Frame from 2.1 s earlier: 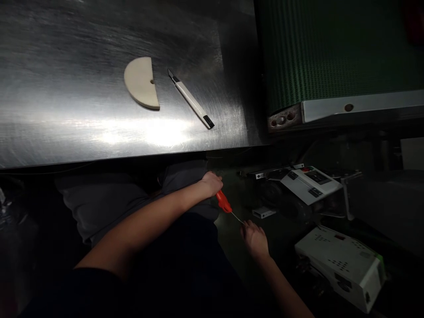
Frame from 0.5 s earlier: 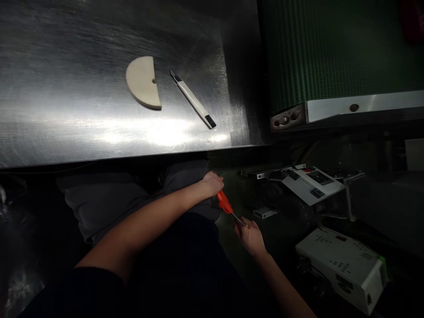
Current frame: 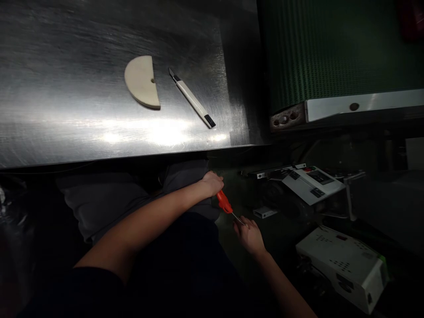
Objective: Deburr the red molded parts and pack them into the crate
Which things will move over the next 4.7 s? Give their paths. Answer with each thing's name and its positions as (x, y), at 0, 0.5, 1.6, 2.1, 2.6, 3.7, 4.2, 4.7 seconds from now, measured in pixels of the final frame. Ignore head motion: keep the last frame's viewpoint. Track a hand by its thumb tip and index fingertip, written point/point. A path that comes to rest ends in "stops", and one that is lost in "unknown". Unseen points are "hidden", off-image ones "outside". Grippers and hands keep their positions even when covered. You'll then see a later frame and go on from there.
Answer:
orange air blow gun: (224, 201) (224, 201) (224, 202) (224, 202) (224, 202) (231, 197) (248, 173) (235, 154)
left hand: (218, 193)/(217, 188) (218, 192)/(217, 188) (217, 192)/(217, 189) (218, 193)/(217, 189) (218, 192)/(217, 189) (221, 185)/(229, 181) (223, 175)/(222, 157) (223, 185)/(231, 187)
right hand: (235, 221)/(235, 224) (235, 220)/(234, 223) (236, 217)/(237, 228) (237, 216)/(242, 229) (232, 221)/(234, 231) (233, 208)/(229, 204) (243, 172)/(239, 169) (204, 185)/(203, 185)

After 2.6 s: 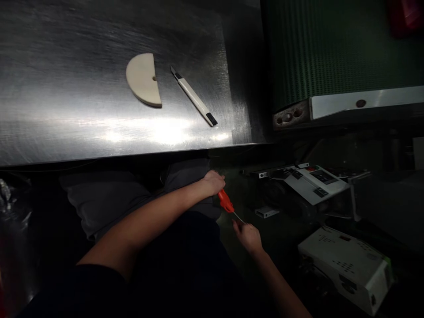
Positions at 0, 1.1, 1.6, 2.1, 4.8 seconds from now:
orange air blow gun: (225, 201) (233, 196) (250, 172) (237, 152) (237, 152)
red molded plastic part: (407, 16) (407, 16) (407, 16) (407, 16) (131, 100)
red molded plastic part: hidden outside outside outside (216, 82)
red plastic sprue runner: hidden hidden outside outside (174, 89)
left hand: (219, 191)/(219, 188) (223, 184)/(230, 180) (224, 174)/(224, 155) (225, 184)/(232, 186) (55, 190)/(106, 112)
right hand: (234, 220)/(235, 230) (235, 207)/(230, 203) (244, 170)/(240, 168) (206, 184)/(204, 184) unknown

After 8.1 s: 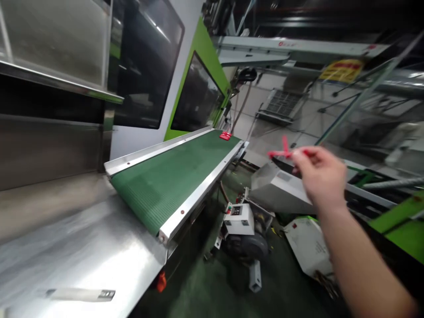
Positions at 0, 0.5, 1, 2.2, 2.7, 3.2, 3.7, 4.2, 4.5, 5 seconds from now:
slim utility knife: (81, 294) (81, 294) (81, 294) outside outside outside outside outside outside outside
right hand: (290, 152)/(285, 155) (148, 314)/outside unknown

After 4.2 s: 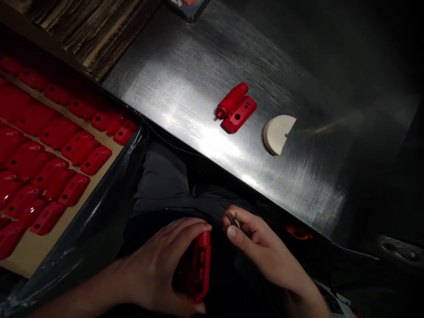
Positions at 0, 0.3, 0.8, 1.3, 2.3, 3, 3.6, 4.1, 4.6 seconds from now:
slim utility knife: (238, 226) (230, 228) (306, 171) (309, 158) (324, 171) stops
cream half-round sponge pad: (278, 133) (278, 133) (278, 133) (278, 133) (227, 161) (226, 164) (232, 161) (234, 157) (282, 134)
red molded plastic part: (198, 265) (199, 262) (183, 150) (193, 143) (199, 142) (200, 144) (199, 146) (198, 145) (198, 151)
left hand: (198, 314)/(209, 227) (200, 311)/(212, 223) (173, 183)/(169, 126) (195, 171)/(174, 121) (213, 165)/(184, 125) (212, 166)/(185, 127) (208, 167)/(181, 129) (207, 164)/(180, 127) (193, 167)/(185, 123)
right hand: (224, 225)/(230, 240) (214, 231)/(218, 229) (306, 172)/(294, 159) (306, 154)/(310, 145) (230, 163)/(222, 166) (229, 166)/(222, 168) (230, 168)/(221, 169) (234, 163)/(227, 165) (245, 163)/(261, 133)

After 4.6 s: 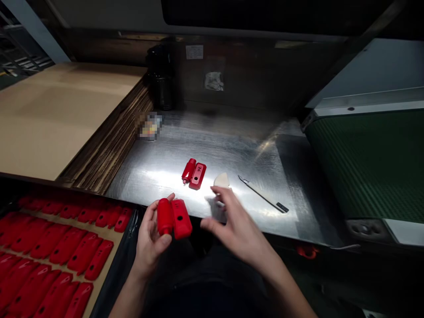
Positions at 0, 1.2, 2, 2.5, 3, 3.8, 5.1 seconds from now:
slim utility knife: (264, 194) (264, 194) (266, 186) (212, 248) (236, 251) (244, 260) (282, 189)
red molded plastic part: (174, 218) (153, 182) stops
red molded plastic part: (194, 173) (182, 233) (190, 257) (196, 279) (196, 279) (196, 286) (186, 199)
left hand: (169, 233)/(163, 200) (177, 250)/(171, 203) (200, 291)/(185, 221) outside/(190, 234) (199, 317)/(193, 234) outside/(199, 242) (198, 213)/(176, 185)
right hand: (204, 214)/(211, 187) (175, 279)/(187, 200) (262, 186)/(258, 192) (209, 249)/(218, 265) (206, 251)/(214, 266) (207, 261)/(213, 276) (231, 187)/(237, 180)

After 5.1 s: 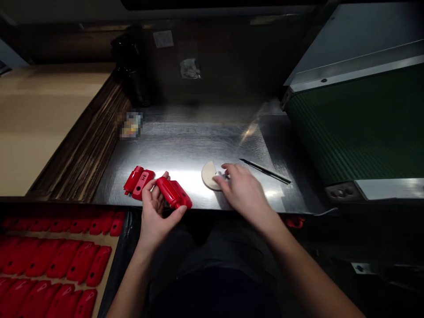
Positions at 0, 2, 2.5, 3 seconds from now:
cream half-round sponge pad: (211, 176) (199, 187) (213, 162) (213, 162)
red molded plastic part: (174, 193) (176, 187) (164, 212) (191, 248)
left hand: (185, 205)/(161, 181) (188, 198)/(165, 179) (151, 218)/(163, 192) (190, 260)/(197, 231)
right hand: (218, 175)/(223, 167) (198, 197)/(197, 197) (226, 186)/(225, 187) (275, 215)/(280, 215)

